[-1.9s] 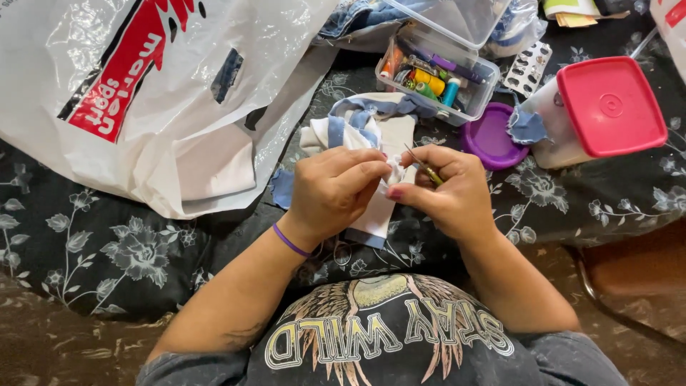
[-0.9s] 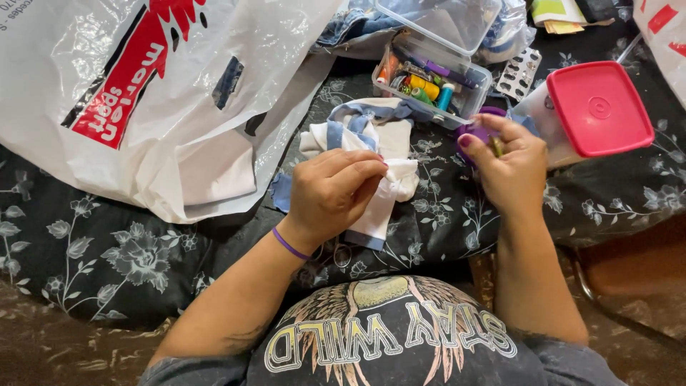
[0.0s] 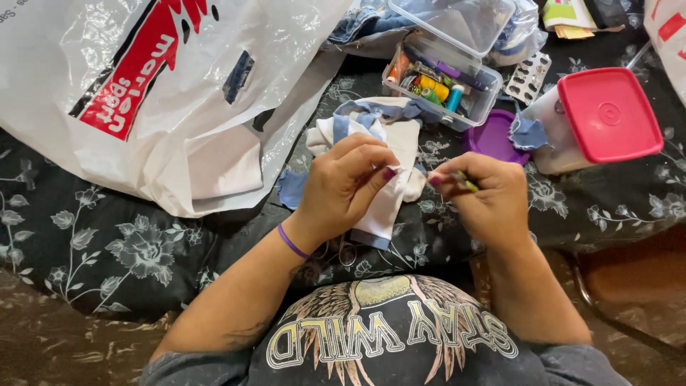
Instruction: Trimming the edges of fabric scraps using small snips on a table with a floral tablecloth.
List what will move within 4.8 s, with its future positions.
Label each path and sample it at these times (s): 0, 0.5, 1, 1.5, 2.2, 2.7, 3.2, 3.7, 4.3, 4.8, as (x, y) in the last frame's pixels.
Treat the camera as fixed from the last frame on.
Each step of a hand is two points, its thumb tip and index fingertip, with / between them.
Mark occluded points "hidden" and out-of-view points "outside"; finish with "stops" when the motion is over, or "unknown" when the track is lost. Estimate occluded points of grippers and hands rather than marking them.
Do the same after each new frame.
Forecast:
small thread snips: (463, 180) (517, 161) (474, 171) (444, 156) (451, 159) (473, 151) (462, 136) (469, 150) (451, 171) (481, 131)
left hand: (394, 165)/(400, 162) (368, 145)/(370, 142) (374, 149)/(370, 130) (398, 172)/(386, 165) (393, 177)/(401, 169) (405, 179)/(414, 179) (381, 158)/(397, 168) (415, 207)/(404, 196) (389, 154)/(369, 168) (363, 126)/(366, 131)
right hand: (431, 173)/(433, 175) (499, 150)/(495, 146) (443, 169)/(439, 157) (418, 161)/(426, 171) (425, 170)/(428, 180) (444, 154)/(449, 165) (438, 144)/(441, 159) (452, 153)/(445, 155) (428, 165)/(430, 167) (451, 133)/(445, 137)

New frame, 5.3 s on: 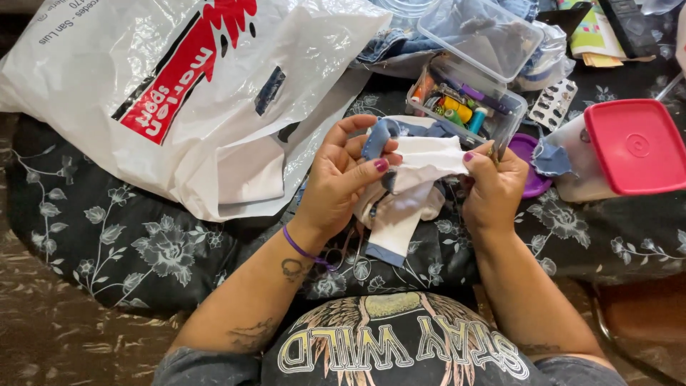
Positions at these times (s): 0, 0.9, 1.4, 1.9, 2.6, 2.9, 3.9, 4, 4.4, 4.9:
small thread snips: (495, 157) (514, 155) (448, 183) (456, 167) (478, 153) (487, 189) (423, 193) stops
left hand: (385, 161)/(373, 121) (401, 179)/(387, 115) (403, 170)/(393, 142) (398, 168)/(395, 172) (405, 184)/(403, 157) (394, 166)/(388, 148) (396, 177)/(392, 147) (397, 177)/(393, 147) (400, 183)/(402, 153) (399, 178)/(397, 148)
right hand: (468, 155)/(464, 162) (496, 150)/(488, 149) (414, 177)/(422, 170) (433, 161)/(430, 167) (459, 158)/(451, 147) (492, 192)/(461, 176) (433, 185)/(407, 192) (433, 185)/(407, 193) (434, 187)/(409, 196) (430, 188)/(414, 196)

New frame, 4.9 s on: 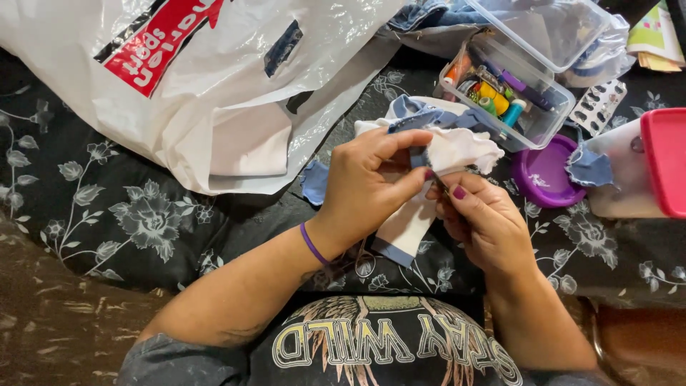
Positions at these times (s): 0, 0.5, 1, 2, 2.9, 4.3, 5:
left hand: (423, 169)/(426, 134) (420, 169)/(426, 134) (420, 170)/(425, 136) (420, 170)/(431, 135) (427, 173)/(439, 144) (432, 182)/(450, 150) (421, 165)/(419, 131)

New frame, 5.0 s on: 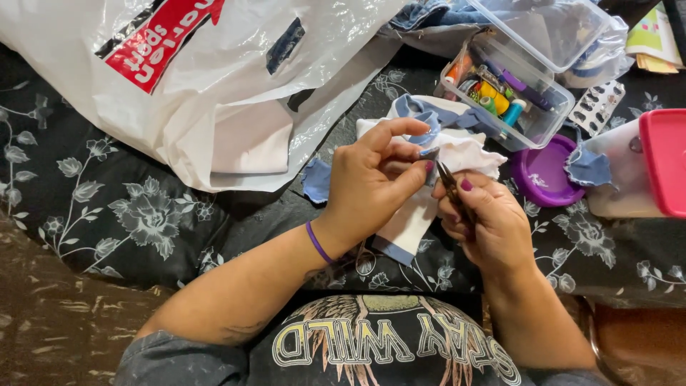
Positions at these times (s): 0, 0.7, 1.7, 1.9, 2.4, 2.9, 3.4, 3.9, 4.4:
left hand: (423, 163)/(421, 129) (425, 168)/(429, 143) (428, 153)/(428, 147) (429, 157)/(431, 153) (428, 155)/(430, 153) (424, 154)/(424, 152) (429, 157)/(427, 154) stops

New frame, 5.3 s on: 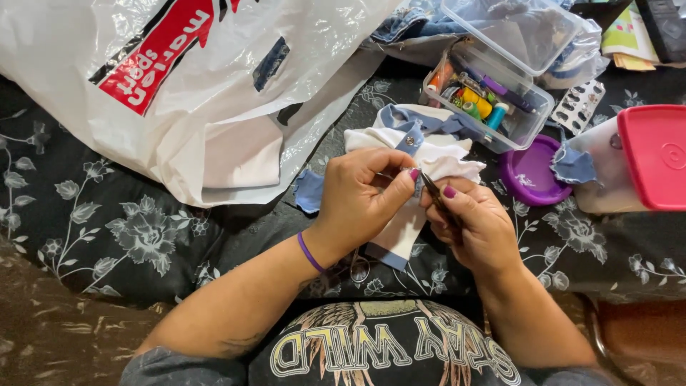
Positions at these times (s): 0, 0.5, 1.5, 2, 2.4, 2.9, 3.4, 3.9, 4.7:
small thread snips: (436, 196) (436, 194) (438, 196) (437, 192) (473, 191) (470, 182) (482, 180) (481, 182) (502, 185)
left hand: (414, 167)/(412, 165) (413, 167)/(413, 167) (412, 167)/(412, 165) (416, 172)/(414, 170) (418, 171)/(424, 170) (423, 174)/(430, 179) (422, 172)/(428, 178) (427, 185)/(430, 170) (423, 199)/(421, 186)
right hand: (445, 187)/(425, 199) (443, 186)/(427, 198) (446, 188)/(425, 198) (445, 188)/(431, 200) (437, 189)/(443, 169) (446, 181)/(439, 183) (457, 179)/(448, 181) (456, 181)/(450, 179) (449, 184)/(470, 190)

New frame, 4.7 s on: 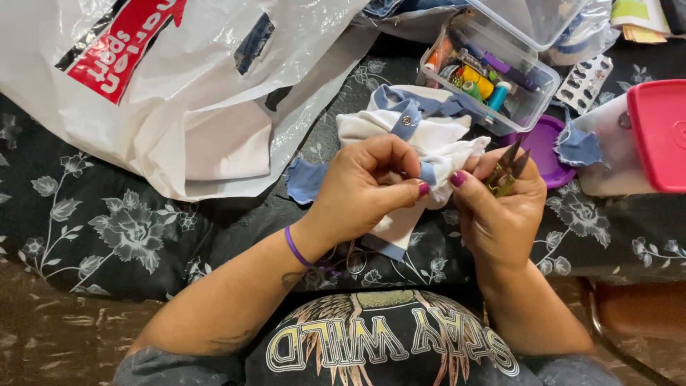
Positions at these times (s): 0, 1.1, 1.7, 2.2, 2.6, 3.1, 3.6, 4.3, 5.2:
small thread snips: (505, 170) (505, 171) (509, 166) (544, 156) (511, 146) (479, 200) (490, 182) (485, 151) (434, 186)
left hand: (421, 187)/(419, 173) (418, 174)/(413, 166) (411, 182)/(407, 174) (429, 186)/(445, 153) (428, 190)/(439, 150) (422, 173)/(419, 127) (426, 191)/(437, 182) (432, 200)/(448, 169) (408, 166)/(433, 138)
right hand: (449, 170)/(471, 176) (442, 164)/(472, 173) (445, 151)/(484, 168) (485, 142)/(506, 167) (464, 149)/(487, 154) (522, 180)/(442, 207) (459, 166)/(463, 172) (462, 155)/(458, 163) (453, 169)/(427, 195)

